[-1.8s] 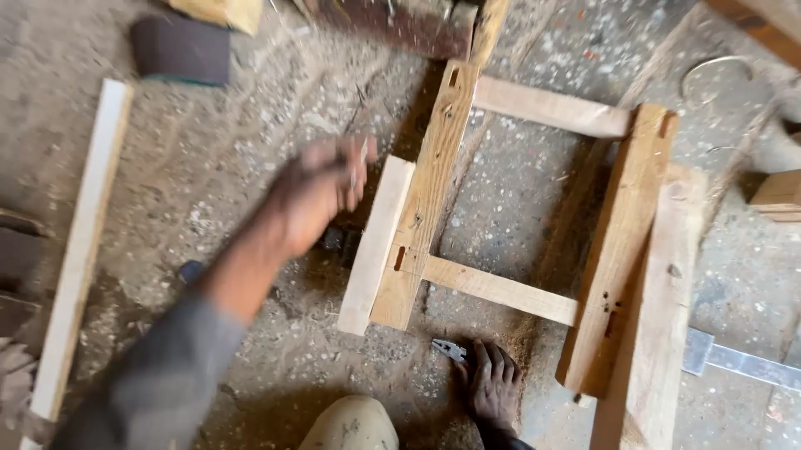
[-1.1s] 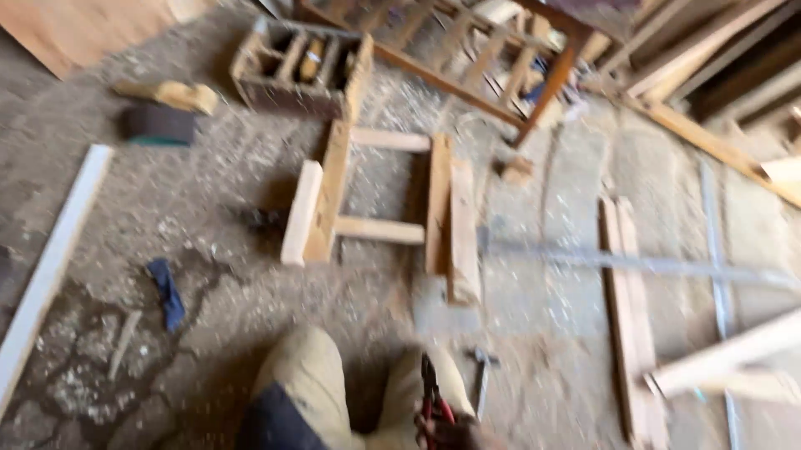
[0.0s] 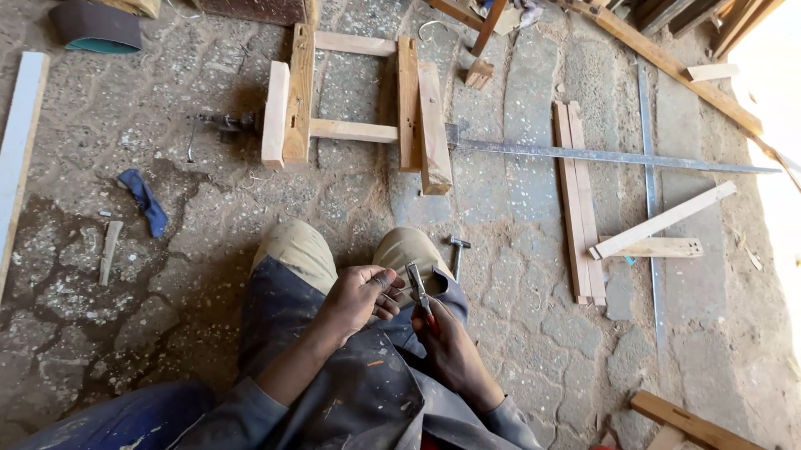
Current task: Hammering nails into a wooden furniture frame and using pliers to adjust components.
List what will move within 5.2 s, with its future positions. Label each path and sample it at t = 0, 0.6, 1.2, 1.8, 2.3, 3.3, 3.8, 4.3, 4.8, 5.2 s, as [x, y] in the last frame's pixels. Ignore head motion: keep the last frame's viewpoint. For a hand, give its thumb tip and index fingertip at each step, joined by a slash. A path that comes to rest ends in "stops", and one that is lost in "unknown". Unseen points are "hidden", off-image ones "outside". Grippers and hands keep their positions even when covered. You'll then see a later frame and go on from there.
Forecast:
red-handled pliers: [422, 300] [425, 325] [427, 319] [419, 312] [419, 308] [405, 307] [443, 311] [475, 313] hidden hidden
metal hammer: [457, 257] [457, 257] [457, 257] [457, 257] [457, 257] [457, 257] [457, 257] [457, 257] [478, 291] [489, 259]
small steel nail: [397, 289] [413, 308] hidden hidden hidden hidden hidden hidden hidden hidden
left hand: [395, 277]/[401, 282] [414, 316]/[408, 320] [429, 308]/[413, 313] [431, 309]/[399, 305] [414, 316]/[382, 334] [381, 320]/[378, 331] unknown
right hand: [416, 323]/[414, 320] [410, 352]/[424, 354] [410, 342]/[414, 343] [412, 327]/[409, 326] [412, 321]/[413, 323] [400, 319]/[402, 318] unknown

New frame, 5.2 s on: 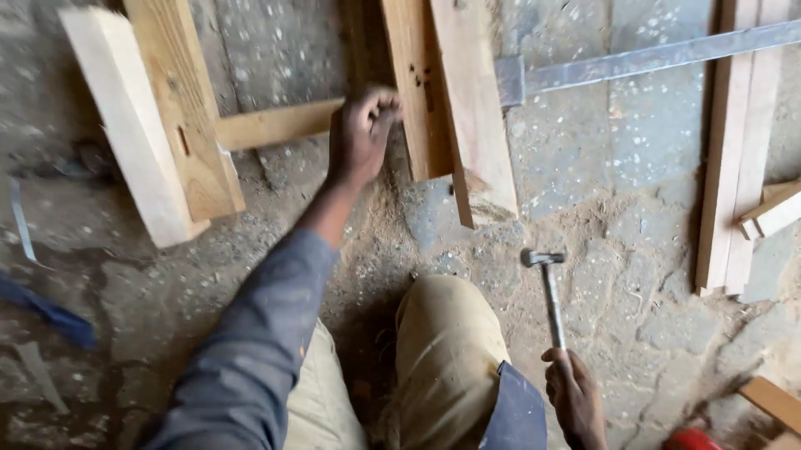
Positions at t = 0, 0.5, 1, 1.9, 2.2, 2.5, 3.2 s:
metal hammer: [553, 307] [481, 168] [426, 134] [423, 124] [468, 140] [420, 141] [483, 133]
small steel nail: hidden [393, 85] [391, 88] [388, 92] [381, 110] stops
left hand: [401, 108]/[399, 110] [401, 84]/[401, 83] unknown
right hand: [558, 352]/[541, 362] [478, 261]/[476, 248] [444, 202]/[430, 202] [428, 194]/[427, 213] [455, 225]/[438, 238] [432, 198]/[426, 214] [443, 220]/[435, 238]

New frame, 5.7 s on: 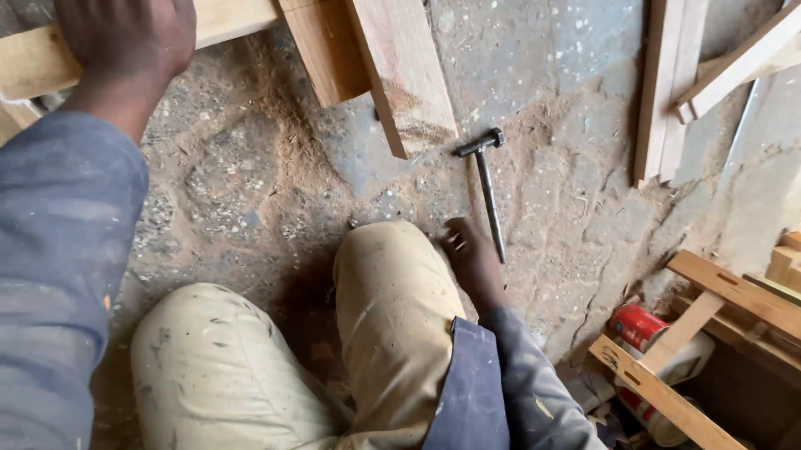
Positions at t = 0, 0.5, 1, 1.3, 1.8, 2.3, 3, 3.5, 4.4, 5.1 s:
red-handled pliers: hidden [447, 270] [597, 154] outside outside outside outside outside outside outside
right hand: [444, 244]/[447, 230] [439, 285]/[455, 273] [622, 145]/[616, 109] outside outside outside outside outside outside outside

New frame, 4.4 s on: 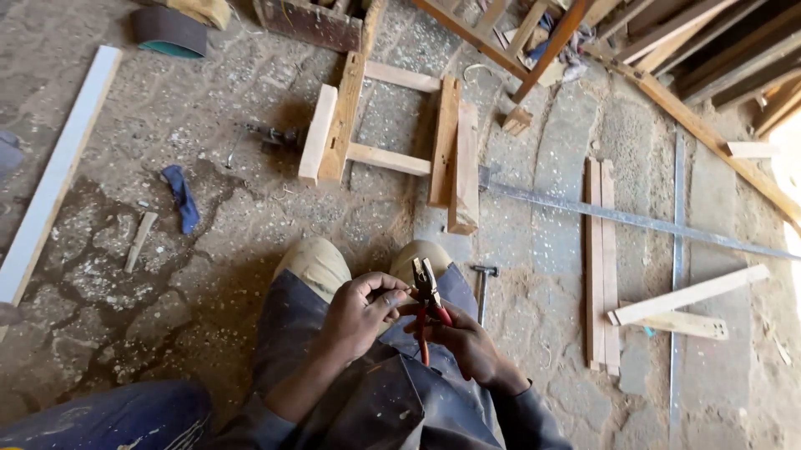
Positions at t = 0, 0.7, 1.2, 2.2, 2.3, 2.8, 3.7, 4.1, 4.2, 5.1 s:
red-handled pliers: [427, 301] [464, 310] [445, 299] [429, 301] [427, 302] [429, 305] [431, 309] [434, 318] [437, 319] [444, 322]
left hand: [403, 298]/[405, 293] [406, 292]/[408, 288] [406, 288]/[408, 284] [410, 293]/[411, 295] [411, 296]/[410, 299] [402, 285]/[406, 295] [416, 305]/[415, 302] [436, 307]/[426, 308] [438, 309]/[428, 310] [427, 318]/[426, 318]
right hand: [429, 333]/[409, 298] [460, 316]/[438, 288] [442, 341]/[417, 307] [429, 335]/[424, 289] [426, 336]/[421, 291] [424, 330]/[417, 306] [421, 336]/[429, 332] [428, 338]/[439, 341] [427, 341]/[440, 344] [439, 338]/[446, 337]

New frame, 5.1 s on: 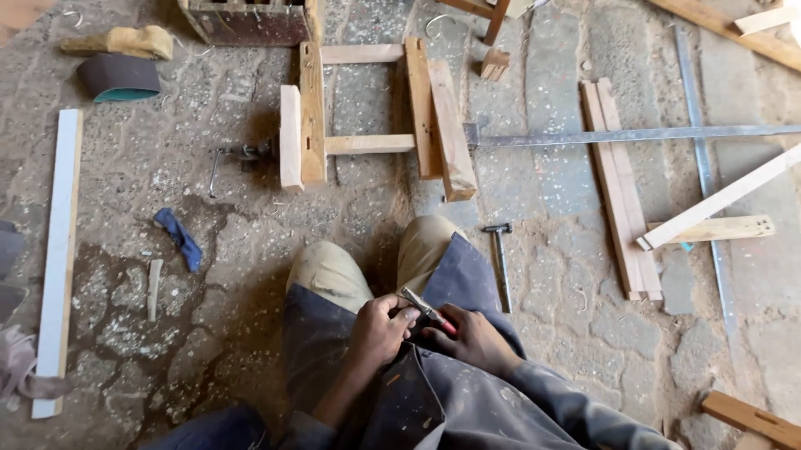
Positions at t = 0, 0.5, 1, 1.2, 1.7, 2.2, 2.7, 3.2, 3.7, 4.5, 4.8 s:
red-handled pliers: [429, 312] [435, 315] [444, 319] [445, 321] [446, 320] [447, 315] [452, 314] [450, 317] [513, 258] [464, 250] [464, 250]
metal hammer: [502, 264] [502, 264] [502, 264] [502, 264] [502, 264] [502, 264] [502, 264] [502, 264] [502, 264] [514, 255] [530, 221]
left hand: [412, 314]/[412, 313] [421, 313]/[421, 320] [429, 312]/[431, 313] [432, 311]/[434, 314] [447, 307]/[438, 304] [452, 296]/[436, 299] [446, 299]/[435, 306] [444, 300]/[436, 310] [388, 281]/[392, 276] [331, 158]/[334, 153] [332, 160]/[334, 156]
right hand: [426, 331]/[437, 325] [428, 325]/[441, 324] [431, 333]/[443, 324] [431, 329]/[446, 324] [435, 319]/[453, 328] [433, 321]/[450, 324] [436, 318]/[449, 322] [440, 320]/[452, 323] [502, 262]/[505, 269] [518, 272]/[524, 280] [525, 242]/[524, 247]

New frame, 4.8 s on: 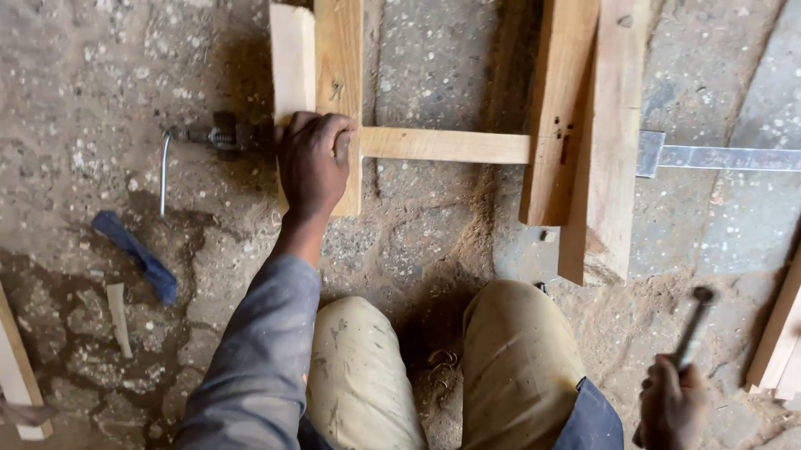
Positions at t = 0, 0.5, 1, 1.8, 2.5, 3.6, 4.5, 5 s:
metal hammer: [690, 334] [466, 211] [433, 209] [372, 156] [395, 174] [420, 147] [397, 195] [347, 201]
small steel nail: hidden hidden hidden [350, 128] [350, 146] [350, 146] hidden hidden
left hand: [345, 133]/[351, 129] [339, 122]/[345, 123] [347, 128]/[344, 116] [349, 135]/[329, 105] [317, 134]/[307, 103] [301, 150]/[292, 122] [294, 145]/[283, 118] [293, 126]/[289, 106]
right hand: [661, 361]/[653, 361] [482, 274]/[461, 267] [440, 260]/[427, 250] [384, 206]/[391, 230] [398, 226]/[399, 243] [415, 201]/[411, 223] [393, 258]/[397, 237] [358, 253]/[347, 243]

